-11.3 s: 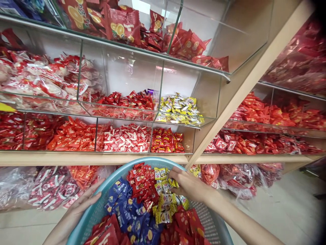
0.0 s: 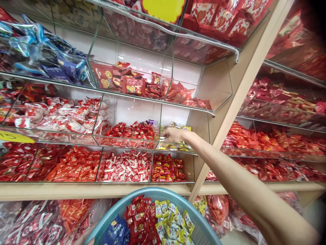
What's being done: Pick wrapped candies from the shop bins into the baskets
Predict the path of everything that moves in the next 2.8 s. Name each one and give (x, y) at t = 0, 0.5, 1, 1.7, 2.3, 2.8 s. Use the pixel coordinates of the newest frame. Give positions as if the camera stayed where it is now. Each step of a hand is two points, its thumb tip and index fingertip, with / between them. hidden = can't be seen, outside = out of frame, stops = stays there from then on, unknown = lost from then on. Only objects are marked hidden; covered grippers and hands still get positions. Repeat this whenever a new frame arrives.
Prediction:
yellow and white wrapped candies: (164, 135) (165, 135) (175, 205) (164, 216) (163, 210) (162, 203)
right hand: (164, 145)/(162, 142) (166, 140)/(166, 136) (179, 216)/(176, 205) (162, 229)/(169, 220) (166, 215)/(171, 216) (162, 202)/(167, 208)

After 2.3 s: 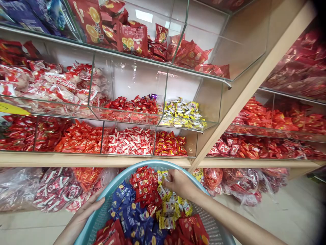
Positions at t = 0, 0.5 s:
right hand: (167, 182)/(171, 182) (163, 172)/(168, 176)

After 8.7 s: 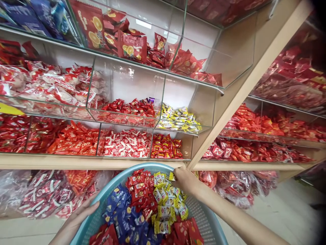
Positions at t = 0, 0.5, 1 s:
right hand: (176, 183)/(176, 178) (167, 191)/(172, 183) (166, 183)/(170, 174)

